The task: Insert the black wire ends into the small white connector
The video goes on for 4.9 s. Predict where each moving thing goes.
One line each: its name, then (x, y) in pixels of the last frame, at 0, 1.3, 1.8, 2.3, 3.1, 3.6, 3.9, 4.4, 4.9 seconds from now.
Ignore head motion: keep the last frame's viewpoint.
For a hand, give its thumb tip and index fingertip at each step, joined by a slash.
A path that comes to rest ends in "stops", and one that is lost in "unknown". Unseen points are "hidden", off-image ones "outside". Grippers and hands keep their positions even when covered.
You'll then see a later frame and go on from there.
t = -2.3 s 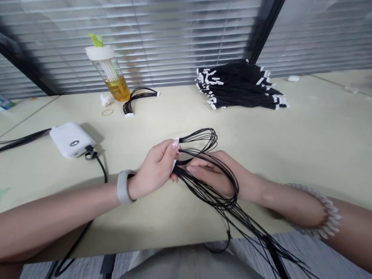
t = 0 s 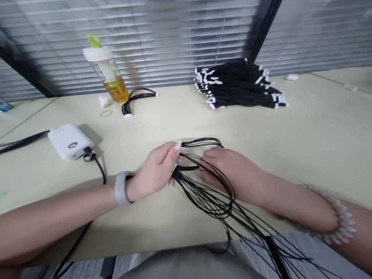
left hand: (182, 144)/(179, 160) (184, 151)/(184, 167) (186, 153)/(184, 166) (188, 154)/(185, 168) (183, 142)/(179, 159) (184, 144)/(182, 161) stops
right hand: (202, 170)/(205, 176) (200, 156)/(203, 163) (201, 156)/(205, 163) (200, 158)/(209, 166) (202, 175)/(234, 177) (199, 179)/(208, 190) (195, 176)/(208, 187) (225, 138)/(217, 139) (216, 136)/(213, 134)

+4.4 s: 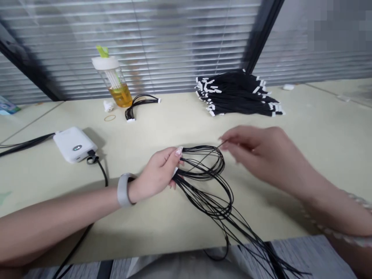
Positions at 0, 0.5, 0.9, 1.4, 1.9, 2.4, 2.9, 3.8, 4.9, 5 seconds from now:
left hand: (183, 150)/(181, 166) (184, 152)/(182, 167) (184, 155)/(181, 169) (185, 156)/(182, 170) (184, 156)/(181, 170) (186, 158)/(181, 172) (186, 155)/(182, 170) (183, 152)/(179, 169) (181, 147)/(180, 163) (181, 146)/(179, 162)
right hand: (223, 145)/(216, 146) (215, 144)/(212, 141) (206, 167)/(216, 179) (207, 169)/(216, 178) (208, 168)/(215, 176) (206, 165)/(209, 174) (202, 175)/(204, 160) (195, 184)/(196, 197) (241, 139)/(236, 141) (249, 130)/(241, 131)

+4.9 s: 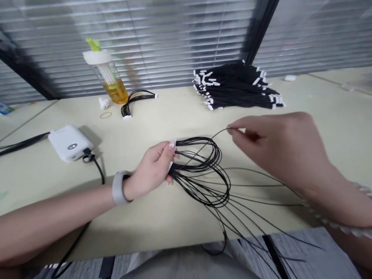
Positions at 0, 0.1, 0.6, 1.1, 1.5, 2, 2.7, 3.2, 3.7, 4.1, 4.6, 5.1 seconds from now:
black wire harness with white connectors: (202, 174) (200, 171) (201, 175) (201, 178) (200, 179) (202, 181) (201, 178) stops
left hand: (177, 142)/(176, 159) (176, 141)/(176, 158) (178, 143)/(176, 160) (178, 146)/(177, 161) (178, 147)/(176, 162) (182, 148)/(178, 166) (179, 142)/(176, 160) stops
right hand: (240, 131)/(234, 134) (248, 122)/(240, 123) (213, 145)/(206, 126) (206, 158)/(206, 164) (207, 160)/(208, 167) (204, 159)/(206, 165) (199, 170)/(225, 176) (192, 179)/(206, 190) (199, 174)/(196, 178) (217, 173)/(207, 177) (238, 124)/(232, 131) (232, 126)/(232, 119)

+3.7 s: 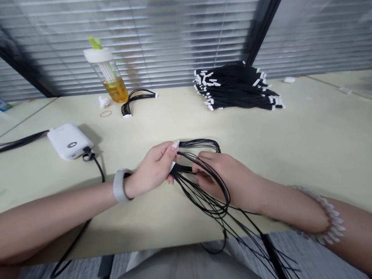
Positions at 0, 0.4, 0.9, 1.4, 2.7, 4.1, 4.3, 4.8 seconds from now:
right hand: (199, 174)/(197, 178) (217, 173)/(208, 177) (240, 125)/(233, 131) (233, 126)/(233, 119) (212, 154)/(210, 159) (209, 150)/(210, 158) (210, 151)/(214, 161) (209, 153)/(216, 165)

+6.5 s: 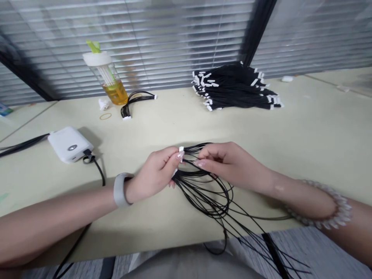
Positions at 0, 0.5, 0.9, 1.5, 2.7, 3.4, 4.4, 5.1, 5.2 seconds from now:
black wire harness with white connectors: (204, 182) (205, 183) (202, 176) (200, 170) (203, 174) (204, 176) (203, 176) (202, 181) (202, 181)
left hand: (184, 154)/(177, 169) (186, 158)/(181, 169) (179, 145)/(177, 162) (175, 139)/(176, 157) (178, 144)/(176, 160) (180, 145)/(177, 161) (179, 148)/(176, 164) stops
right hand: (195, 162)/(203, 171) (197, 158)/(200, 168) (205, 151)/(208, 152) (200, 171)/(228, 182) (189, 175)/(191, 185) (193, 174)/(195, 184) (211, 154)/(202, 133) (205, 153)/(206, 161) (205, 154)/(206, 161)

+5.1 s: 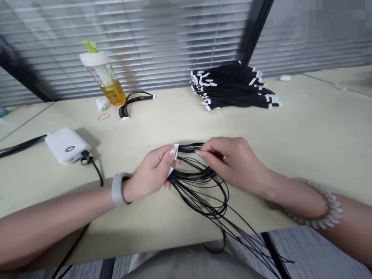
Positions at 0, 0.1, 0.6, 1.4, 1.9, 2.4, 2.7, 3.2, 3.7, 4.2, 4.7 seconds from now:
left hand: (178, 149)/(175, 165) (178, 150)/(175, 166) (179, 149)/(176, 165) (179, 149)/(178, 165) (179, 150)/(177, 166) (182, 154)/(179, 169) (183, 155)/(177, 170) (180, 150)/(175, 167) (177, 144)/(173, 163) stops
right hand: (202, 153)/(204, 161) (202, 154)/(203, 161) (203, 156)/(203, 162) (204, 159)/(206, 166) (201, 159)/(203, 164) (198, 161)/(199, 166) (198, 162)/(197, 169) (191, 177)/(201, 156) (194, 174)/(207, 192) (190, 177)/(199, 189) (189, 179)/(198, 192)

